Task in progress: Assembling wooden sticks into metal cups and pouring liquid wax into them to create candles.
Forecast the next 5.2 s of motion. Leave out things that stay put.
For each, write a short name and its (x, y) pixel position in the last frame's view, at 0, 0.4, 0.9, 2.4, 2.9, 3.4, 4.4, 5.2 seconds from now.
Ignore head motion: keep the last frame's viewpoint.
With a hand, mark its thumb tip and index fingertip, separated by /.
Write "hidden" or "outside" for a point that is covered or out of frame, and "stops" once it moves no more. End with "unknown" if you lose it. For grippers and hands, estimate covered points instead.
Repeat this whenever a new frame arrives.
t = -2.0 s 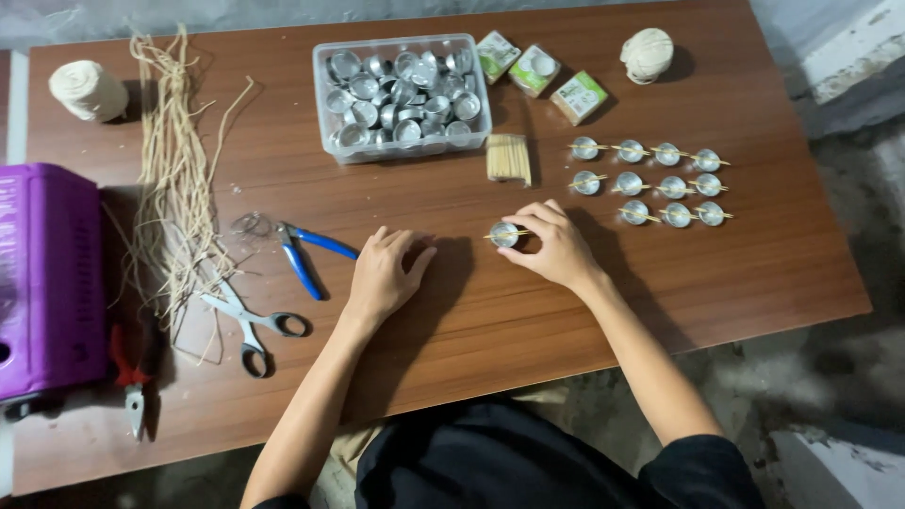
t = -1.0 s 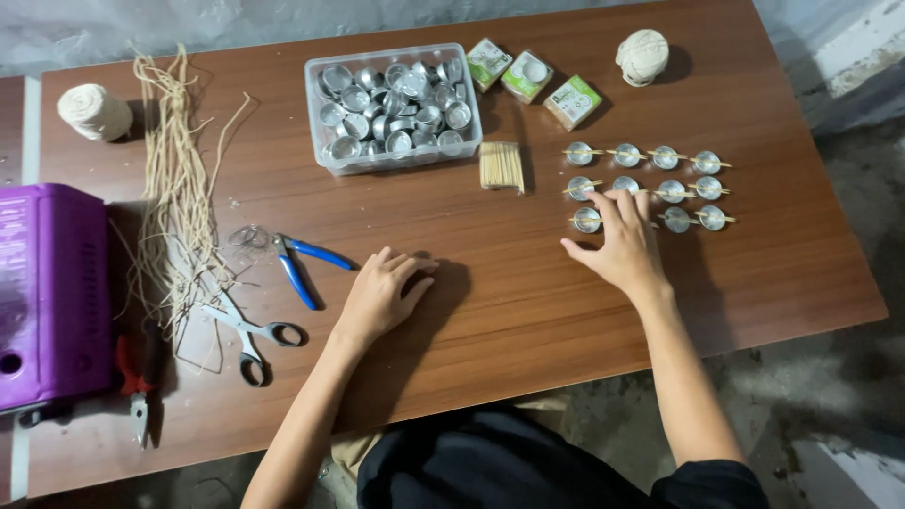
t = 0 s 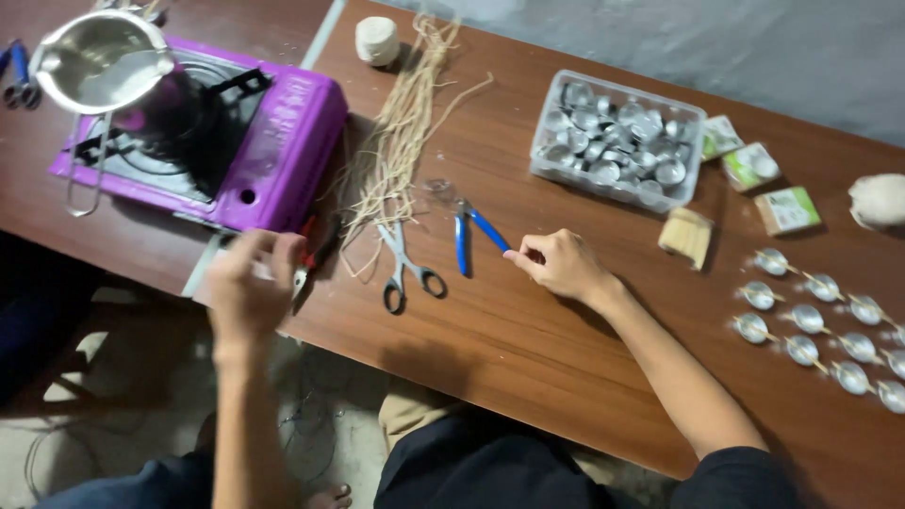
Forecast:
left hand: (297, 236)/(290, 252) (113, 194)/(23, 210) (130, 164)/(70, 173) (119, 121)/(93, 162) (113, 119)/(92, 157) (127, 133)/(109, 160) (80, 147)/(115, 178) (75, 140)/(114, 175)
right hand: (512, 257)/(530, 265) (479, 250)/(504, 260) (480, 251)/(506, 262) (484, 245)/(511, 257) (446, 225)/(469, 234) (182, 157)/(183, 172) (97, 128)/(98, 152) (96, 125)/(95, 148)

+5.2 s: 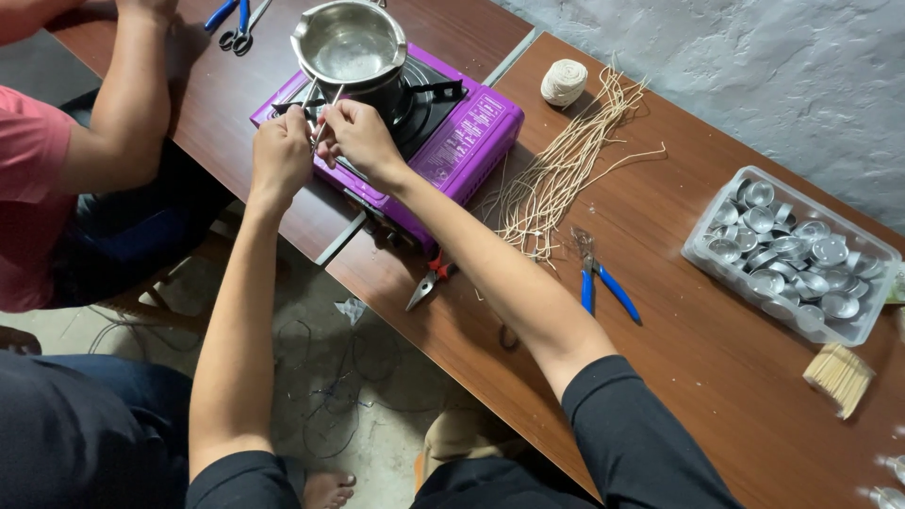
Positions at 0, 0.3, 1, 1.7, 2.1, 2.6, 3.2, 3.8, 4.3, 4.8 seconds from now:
steel wax melting pot with wire handle: (349, 45) (349, 43) (346, 34) (348, 18) (382, 13) (494, 22) (651, 83) (781, 220) (842, 348) (841, 421)
left hand: (298, 112)/(314, 150) (300, 113)/(317, 147) (297, 108)/(304, 138) (301, 88)/(309, 120) (335, 80)/(354, 112) (436, 89)/(451, 129) (573, 150)/(575, 195) (673, 260)/(664, 309) (724, 375)/(705, 426) (735, 455)/(718, 497)
right hand: (326, 105)/(315, 125) (326, 105)/(315, 123) (321, 97)/(322, 123) (326, 78)/(328, 107) (361, 66)/(359, 94) (463, 84)/(458, 109) (601, 150)/(594, 167) (719, 282)/(698, 299) (790, 399)/(769, 419) (792, 469)/(775, 492)

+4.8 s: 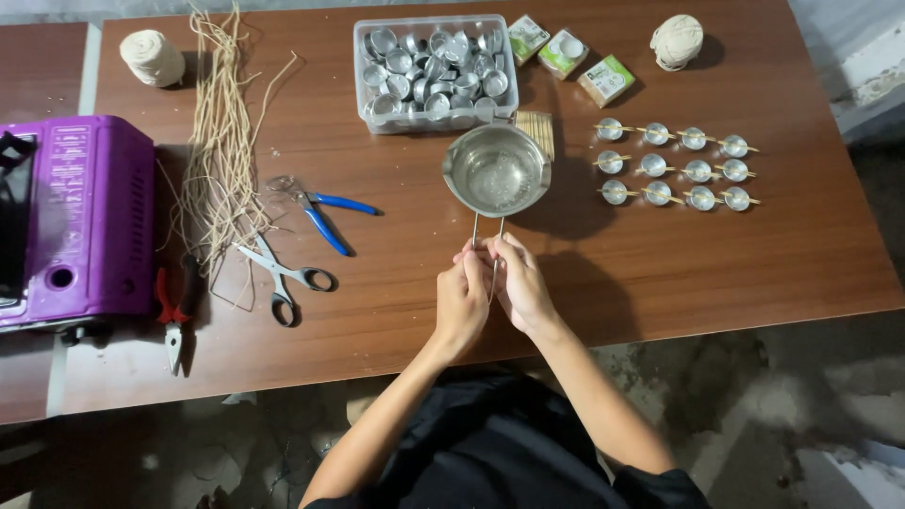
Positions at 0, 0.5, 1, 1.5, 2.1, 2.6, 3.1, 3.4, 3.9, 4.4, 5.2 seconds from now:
small metal candle cup: (614, 192) (614, 192) (614, 192) (614, 192) (614, 192) (614, 192) (614, 192) (614, 192) (605, 205) (608, 202) (572, 213)
steel wax melting pot with wire handle: (496, 171) (500, 185) (502, 188) (503, 185) (525, 192) (604, 190) (693, 205) (710, 214) (700, 219) (710, 225) (708, 222)
pair of thin wooden sticks: (617, 192) (617, 192) (617, 192) (617, 192) (617, 192) (617, 192) (617, 192) (617, 192) (609, 206) (612, 203) (581, 216)
left hand: (473, 252)/(490, 289) (481, 266)/(496, 298) (484, 273)/(499, 304) (436, 281)/(422, 292) (433, 284)/(418, 292) (451, 276)/(432, 283) (571, 212)/(569, 172) (605, 222)/(607, 166) (602, 232)/(593, 189) (605, 160)/(624, 158) (573, 234)/(575, 180)
right hand: (488, 232)/(489, 257) (495, 242)/(497, 265) (502, 235)/(484, 245) (494, 242)/(487, 256) (529, 254)/(528, 270) (610, 258)/(608, 272) (693, 275)/(687, 288) (707, 282)/(702, 294) (693, 285)/(689, 295) (701, 292)/(696, 303) (699, 291)/(694, 301)

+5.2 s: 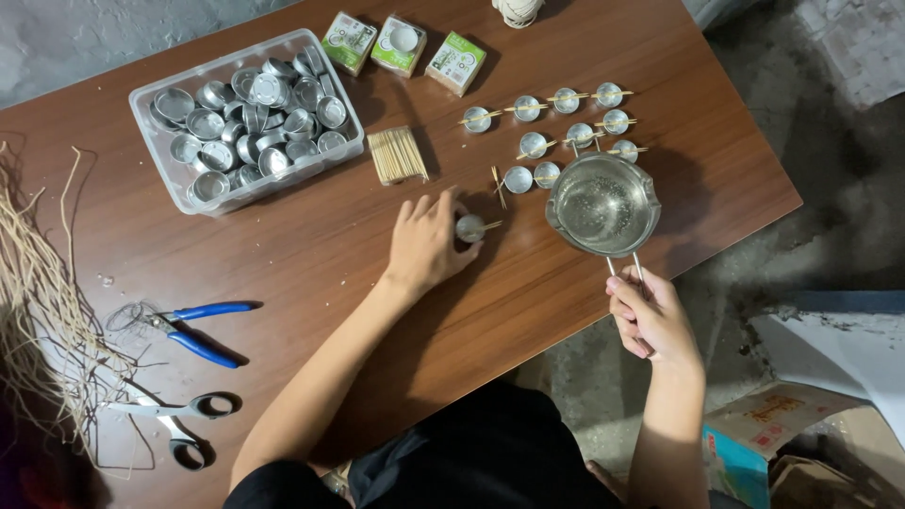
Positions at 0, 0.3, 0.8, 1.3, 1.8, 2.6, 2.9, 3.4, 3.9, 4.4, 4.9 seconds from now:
small metal candle cup: (470, 228) (454, 245) (454, 245) (454, 245) (454, 245) (454, 245) (454, 245) (453, 244) (452, 239) (451, 237) (447, 234)
steel wax melting pot with wire handle: (602, 204) (605, 206) (619, 206) (624, 206) (626, 206) (627, 208) (619, 206) (601, 211) (600, 212) stops
small metal candle cup: (518, 180) (518, 180) (518, 180) (518, 180) (518, 180) (508, 180) (482, 169) stops
pair of thin wooden sticks: (499, 187) (499, 187) (503, 198) (522, 179) (522, 184) (512, 181) (483, 169) stops
pair of thin wooden sticks: (479, 228) (462, 242) (462, 242) (462, 242) (462, 242) (462, 242) (462, 242) (463, 242) (464, 239) (455, 232) (453, 231)
left hand: (477, 250)/(459, 195) (453, 221)/(444, 204) (496, 195)/(492, 175) (515, 182)/(512, 176) (528, 218)/(516, 156) (509, 201)/(497, 170) (485, 191)/(464, 156) (454, 260)/(445, 231) (460, 255)/(451, 242) (445, 246)/(437, 238) (438, 243)/(430, 238)

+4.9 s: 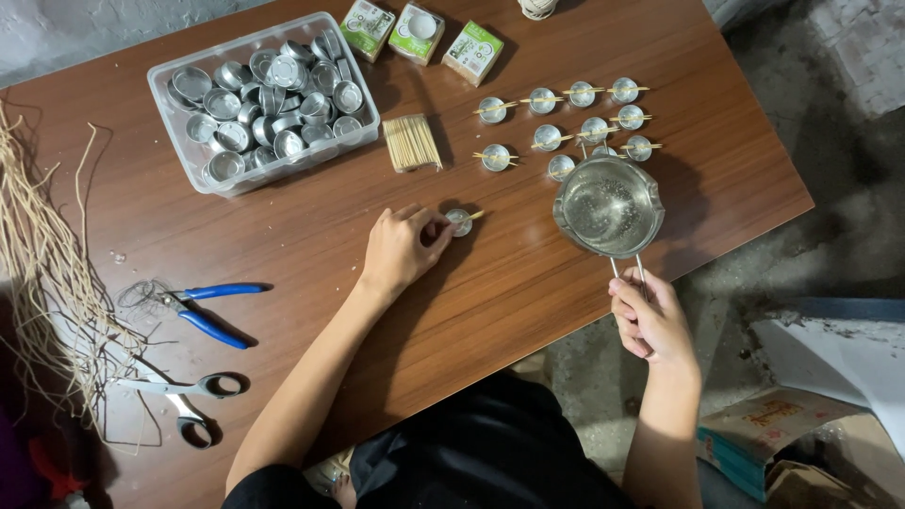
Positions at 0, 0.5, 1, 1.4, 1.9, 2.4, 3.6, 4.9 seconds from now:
small metal candle cup: (458, 222) (457, 223) (458, 225) (462, 227) (466, 229) (466, 229) (467, 234) (475, 239)
steel wax melting pot with wire handle: (608, 206) (606, 207) (597, 209) (585, 210) (572, 208) stops
pair of thin wooden sticks: (464, 219) (461, 219) (462, 221) (465, 221) (467, 220) (467, 224) (466, 230) (472, 237)
left hand: (450, 230)/(442, 225) (450, 239)/(439, 221) (460, 246)/(447, 203) (463, 249)/(444, 212) (468, 255)/(449, 185) (468, 261)/(466, 178) (456, 253)/(449, 186) (476, 272)/(461, 187)
right hand: (615, 280)/(615, 289) (613, 281)/(612, 290) (604, 283)/(604, 293) (591, 286)/(593, 295) (581, 283)/(583, 293) stops

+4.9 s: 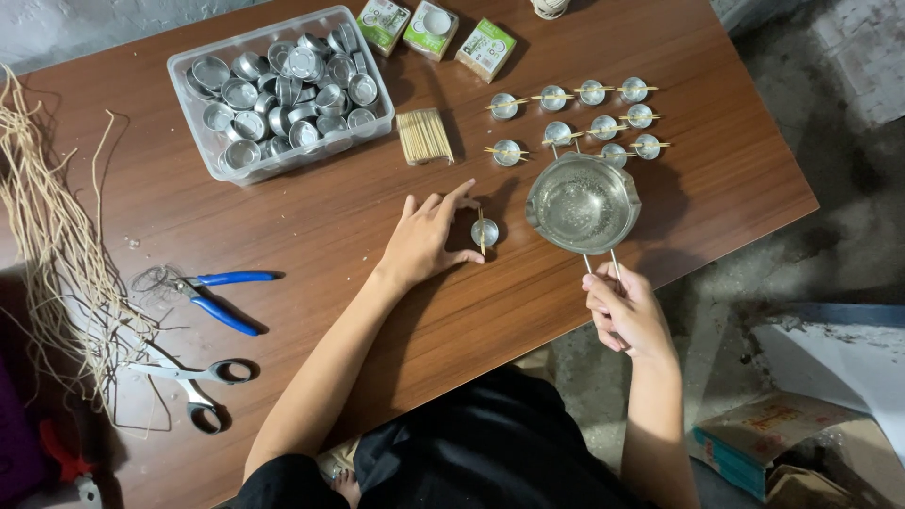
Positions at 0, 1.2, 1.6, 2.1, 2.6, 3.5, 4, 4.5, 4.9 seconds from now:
steel wax melting pot with wire handle: (583, 204) (567, 214) (562, 214) (560, 213) (558, 214) (579, 206) (589, 208) (570, 211) (562, 209)
left hand: (485, 265)/(473, 181) (422, 330)/(408, 323) (413, 323)/(402, 320) (413, 324)/(401, 320) (413, 325)/(402, 321) (414, 327)/(402, 321) (448, 456)/(447, 458) (413, 437)/(416, 431) (371, 266)/(356, 257)
right hand: (587, 279)/(588, 288) (573, 287)/(575, 299) (567, 290)/(571, 301) (567, 288)/(571, 298) (567, 287)/(571, 298) (590, 278)/(595, 295) (598, 285)/(616, 297) (582, 285)/(598, 297) (576, 285)/(583, 294)

